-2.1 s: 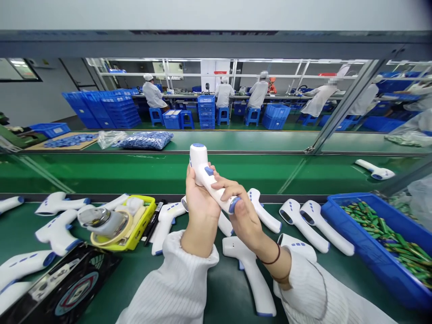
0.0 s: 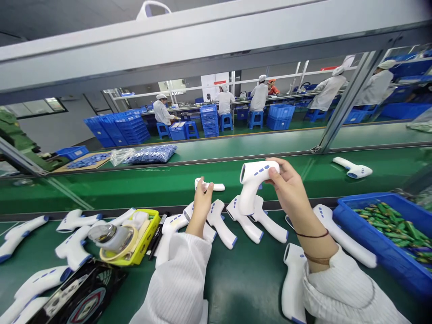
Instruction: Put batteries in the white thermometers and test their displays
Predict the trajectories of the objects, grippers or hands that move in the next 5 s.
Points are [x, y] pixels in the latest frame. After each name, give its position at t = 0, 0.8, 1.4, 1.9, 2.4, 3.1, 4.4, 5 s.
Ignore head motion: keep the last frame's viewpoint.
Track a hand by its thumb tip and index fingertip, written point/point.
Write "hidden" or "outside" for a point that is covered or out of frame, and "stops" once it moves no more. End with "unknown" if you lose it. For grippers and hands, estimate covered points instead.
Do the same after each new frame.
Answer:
white thermometer: [209, 185] [115, 192] stops
white thermometer: [254, 182] [256, 194] [255, 197] [252, 195] [233, 195] [199, 189] [213, 190] [218, 189]
white thermometer: [353, 168] [353, 168] [353, 168] [353, 168] [353, 168] [353, 168] [272, 182] [253, 187]
left hand: [215, 180]/[207, 177] [275, 208]/[259, 173] [270, 204]/[257, 173] [267, 201]/[253, 174] [228, 179]/[223, 163] [187, 182]/[192, 176] [204, 176]/[197, 170] [222, 185]/[210, 179]
right hand: [268, 167]/[267, 161] [266, 176]/[257, 168] [266, 181]/[258, 170] [261, 191]/[255, 171] [241, 197]/[248, 167] [226, 209]/[219, 211] [287, 159]/[279, 163] [267, 166]/[261, 169]

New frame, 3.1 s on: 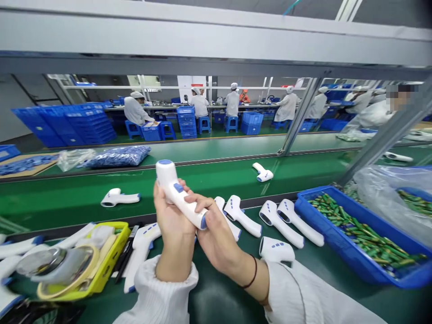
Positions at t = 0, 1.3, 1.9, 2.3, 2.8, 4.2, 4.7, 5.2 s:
white thermometer: [178, 192] [192, 192] [198, 190] [94, 207] stops
white thermometer: [262, 173] [247, 181] [231, 186] [229, 189] [231, 191] [227, 186] [186, 189] [177, 192]
left hand: [163, 186]/[169, 179] [183, 178]/[175, 171] [201, 186]/[189, 181] [240, 196]/[229, 173] [241, 197]/[230, 174] [232, 192]/[220, 164] [173, 183]/[185, 178] unknown
right hand: [207, 210]/[200, 213] [259, 160]/[253, 163] [244, 166]/[238, 169] [242, 168]/[231, 169] [239, 175]/[234, 169] [232, 185]/[229, 165] [200, 234]/[191, 231] [211, 209]/[208, 203]

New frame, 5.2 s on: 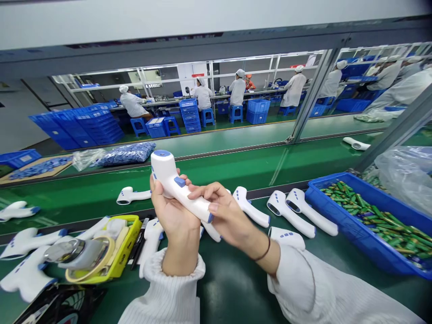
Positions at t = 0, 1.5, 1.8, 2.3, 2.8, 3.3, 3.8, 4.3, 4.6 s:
white thermometer: [177, 185] [207, 197] [194, 184] [85, 200] stops
white thermometer: [251, 208] [247, 175] [236, 179] [237, 180] [241, 184] [240, 183] [238, 184] [214, 185] [189, 183]
right hand: [213, 201]/[211, 195] [252, 160]/[253, 151] [245, 162]/[244, 153] [248, 163]/[238, 153] [249, 165]/[241, 159] [248, 170]/[240, 160] [246, 178]/[238, 160] [221, 196]/[220, 161] [205, 236]/[193, 224]

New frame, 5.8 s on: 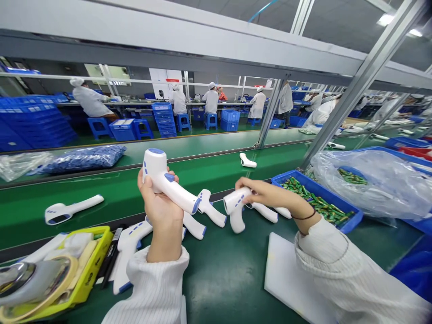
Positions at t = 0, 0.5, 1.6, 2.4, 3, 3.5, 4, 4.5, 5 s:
white thermometer: [169, 182] [181, 181] [48, 201] stops
white thermometer: [236, 206] [217, 158] [220, 163] [224, 169] [221, 168] [215, 166] [170, 176] [122, 180] [130, 178]
white thermometer: [247, 161] [247, 161] [247, 161] [247, 161] [247, 161] [247, 161] [247, 161] [247, 161] [170, 170]
left hand: [149, 175]/[146, 167] [168, 170]/[161, 166] [222, 179]/[211, 158] [230, 182]/[220, 158] [227, 179]/[215, 158] [216, 176]/[205, 159] [159, 174]/[170, 168] [105, 182]/[126, 170] [117, 175]/[116, 170]
right hand: [244, 202]/[239, 195] [233, 148]/[232, 144] [222, 158]/[213, 156] [225, 161]/[218, 159] [224, 169]/[217, 159] [217, 169]/[212, 155] [188, 215]/[179, 211] [159, 179]/[161, 177] [169, 174]/[169, 171]

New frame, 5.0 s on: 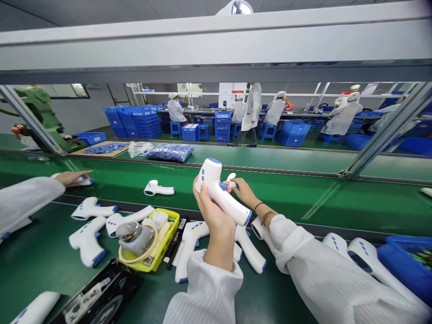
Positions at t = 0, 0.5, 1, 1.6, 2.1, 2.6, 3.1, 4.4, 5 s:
white thermometer: [221, 192] [245, 200] [273, 210] [230, 210] stops
white thermometer: [232, 182] [302, 213] [314, 211] [296, 218] [306, 217] [306, 217] [308, 217] [243, 203] [245, 202]
white thermometer: [262, 232] [262, 232] [262, 232] [262, 232] [262, 232] [262, 232] [262, 232] [262, 232] [275, 244]
left hand: [203, 182]/[200, 175] [234, 188]/[228, 179] [275, 204]/[259, 184] [326, 226]/[302, 191] [339, 235]/[318, 194] [337, 236]/[320, 195] [339, 233]/[313, 195] [220, 191]/[227, 186] [232, 188]/[228, 179]
right hand: [230, 186]/[230, 183] [345, 184]/[317, 187] [351, 181]/[337, 188] [325, 189]/[300, 201] [327, 200]/[310, 189] [324, 200]/[307, 192] [328, 209]/[308, 192] [296, 235]/[287, 232] [266, 225]/[269, 219]

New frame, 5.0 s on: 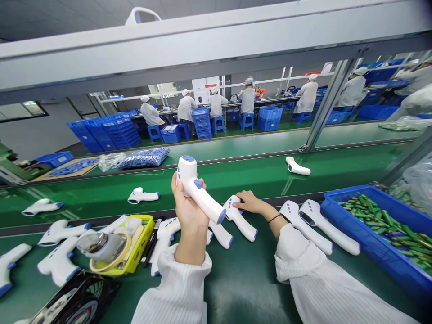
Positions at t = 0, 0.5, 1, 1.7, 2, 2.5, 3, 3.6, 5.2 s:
white thermometer: [198, 188] [206, 190] [222, 198] [201, 188] stops
white thermometer: [240, 218] [245, 175] [249, 178] [238, 184] [243, 185] [245, 188] [243, 189] [238, 180] [185, 184]
white thermometer: [297, 167] [297, 167] [297, 167] [297, 167] [297, 167] [297, 167] [297, 167] hidden [206, 174]
left hand: [180, 178]/[178, 170] [191, 178]/[189, 171] [223, 187]/[214, 176] [249, 191]/[238, 169] [256, 193]/[243, 168] [259, 196]/[247, 168] [256, 195]/[242, 171] [240, 187]/[227, 167] [164, 178]/[161, 175]
right hand: [232, 204]/[235, 199] [247, 173]/[258, 167] [254, 167]/[258, 158] [253, 169]/[246, 165] [254, 171]/[248, 163] [255, 172]/[251, 166] [252, 179]/[246, 168] [245, 180]/[244, 159] [208, 178]/[205, 174]

